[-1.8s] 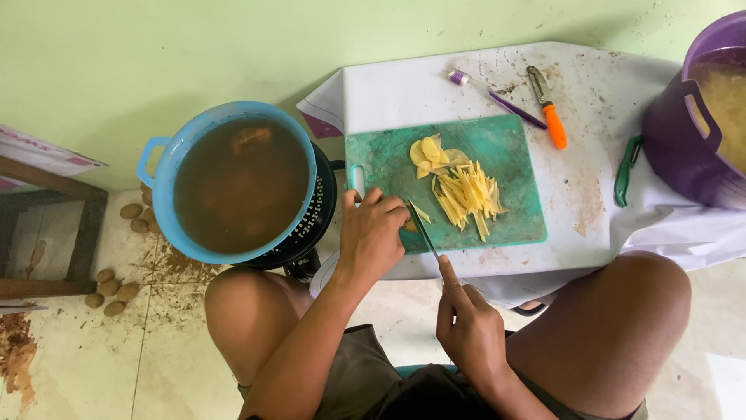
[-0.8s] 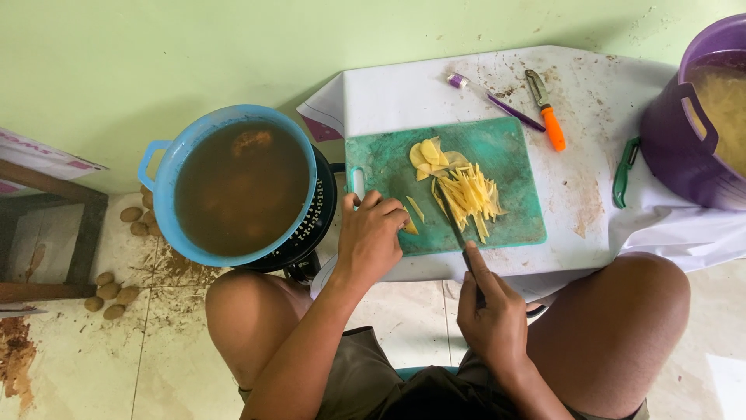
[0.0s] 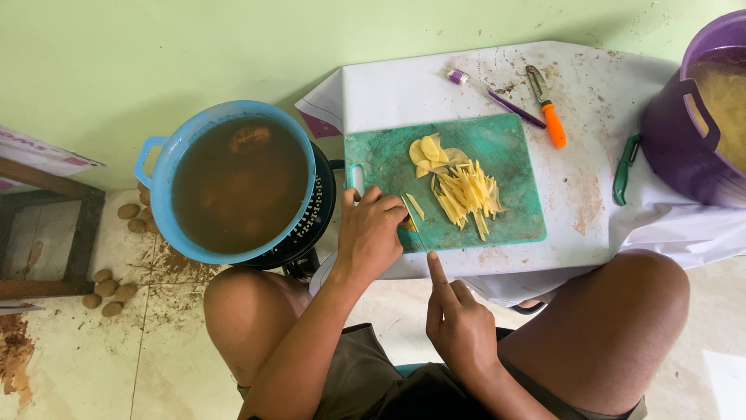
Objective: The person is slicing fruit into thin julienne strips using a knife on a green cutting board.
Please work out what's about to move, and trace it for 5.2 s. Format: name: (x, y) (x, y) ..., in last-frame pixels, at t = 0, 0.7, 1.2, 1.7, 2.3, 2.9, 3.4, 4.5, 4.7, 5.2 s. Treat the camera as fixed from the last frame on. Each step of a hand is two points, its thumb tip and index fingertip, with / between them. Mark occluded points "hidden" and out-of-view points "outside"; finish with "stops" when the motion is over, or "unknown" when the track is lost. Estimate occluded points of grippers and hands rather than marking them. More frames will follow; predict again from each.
black-handled kitchen knife: (428, 251) (432, 253) (430, 239) (424, 242) (421, 237) (429, 243) (423, 244) (424, 244) (424, 245) (430, 247)
right hand: (443, 296)/(435, 254) (448, 299)/(440, 257) (443, 281)/(436, 239) (437, 283)/(430, 243) (435, 276)/(428, 237) (440, 282)/(436, 244) (438, 287)/(430, 245) (440, 288)/(432, 246) (439, 288)/(433, 245) (446, 291)/(438, 249)

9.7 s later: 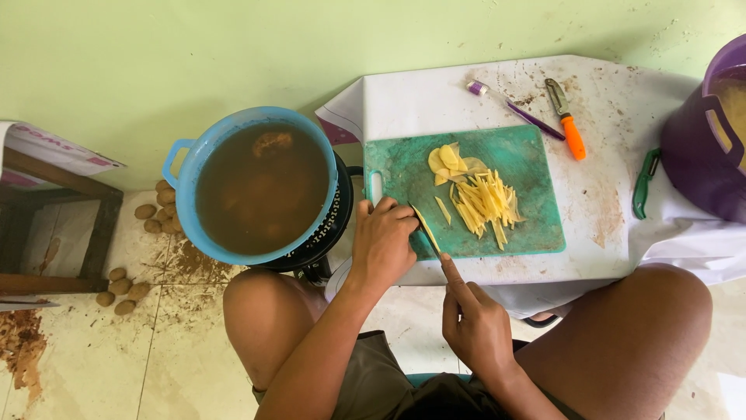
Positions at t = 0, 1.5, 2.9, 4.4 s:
black-handled kitchen knife: (439, 254) (476, 246) (477, 248) (563, 242)
left hand: (400, 233)/(411, 234) (421, 231)/(434, 219) (477, 254)/(461, 217) (437, 163)/(441, 151)
right hand: (455, 296)/(446, 257) (485, 275)/(481, 244) (491, 277)/(483, 251) (567, 275)/(575, 247)

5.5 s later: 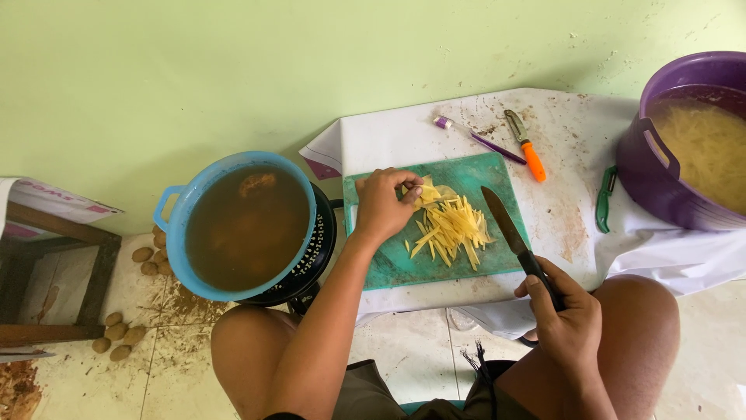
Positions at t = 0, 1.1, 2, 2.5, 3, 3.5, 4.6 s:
black-handled kitchen knife: (522, 253) (453, 271) (420, 280) (418, 279) (423, 269) (417, 277) (414, 278)
thin yellow slice: (420, 190) (400, 247) (400, 248) (399, 249) (400, 250) stops
left hand: (418, 193)/(423, 187) (394, 243)/(396, 230) (390, 253)/(396, 248) (388, 253)/(394, 252) stops
right hand: (532, 283)/(534, 260) (464, 299)/(466, 271) (440, 317)/(427, 281) (438, 317)/(425, 280) (439, 304)/(425, 271) (436, 314)/(422, 279) (431, 315)/(418, 279)

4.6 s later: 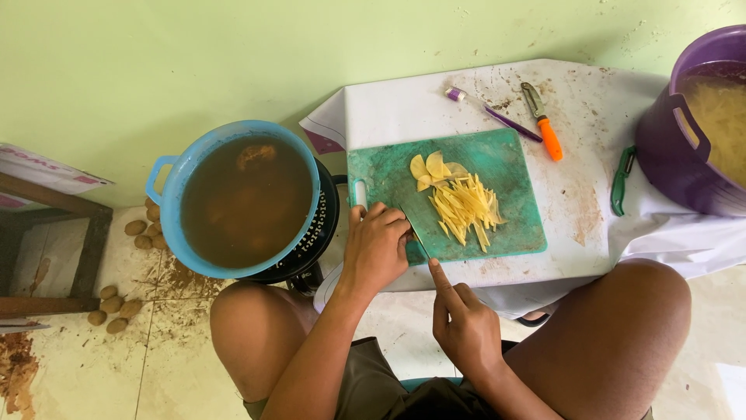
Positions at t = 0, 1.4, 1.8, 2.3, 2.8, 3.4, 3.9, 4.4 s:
black-handled kitchen knife: (429, 259) (425, 250) (428, 255) (422, 250) (426, 257) (424, 252) (454, 249) (463, 250)
left hand: (401, 235)/(406, 236) (397, 231)/(403, 239) (398, 232)/(404, 233) (398, 234)/(402, 234) (400, 236)/(402, 236) (403, 235)/(404, 231) (402, 227)/(404, 225) (434, 252)/(440, 229)
right hand: (446, 297)/(434, 261) (441, 288)/(430, 251) (442, 292)/(432, 255) (438, 288)/(427, 252) (441, 294)/(430, 258) (439, 288)/(430, 253) (468, 280)/(458, 253) (472, 279)/(461, 254)

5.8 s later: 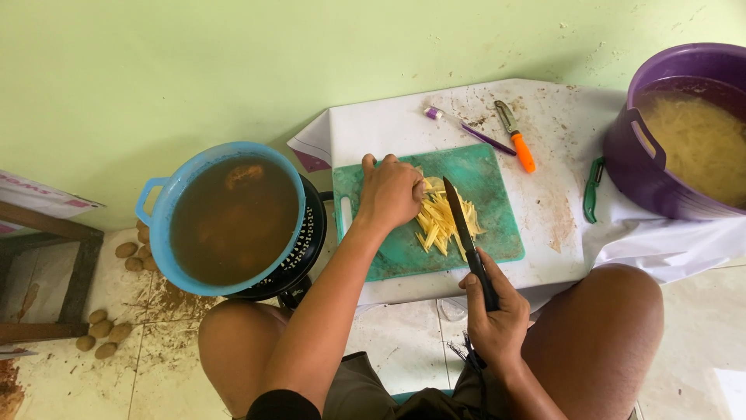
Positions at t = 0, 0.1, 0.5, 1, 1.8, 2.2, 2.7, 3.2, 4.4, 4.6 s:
black-handled kitchen knife: (471, 251) (471, 252) (462, 252) (422, 269) (409, 267) stops
thin yellow slice: (423, 183) (422, 183) (393, 214) (390, 237) (391, 243) stops
left hand: (415, 186)/(413, 198) (412, 182)/(417, 186) (386, 203)/(392, 203) (380, 227)/(382, 222) (376, 241)/(387, 242) (375, 243)/(387, 244) (373, 244)/(386, 244) (374, 243)/(384, 247) (369, 245)/(384, 240) (367, 244)/(383, 239)
right hand: (471, 281)/(480, 251) (470, 282)/(479, 251) (464, 283)/(471, 253) (430, 300)/(429, 266) (423, 305)/(413, 267) (424, 304)/(413, 267) (425, 307)/(413, 268) (419, 303)/(409, 262) (424, 305)/(413, 270) (423, 307)/(412, 269)

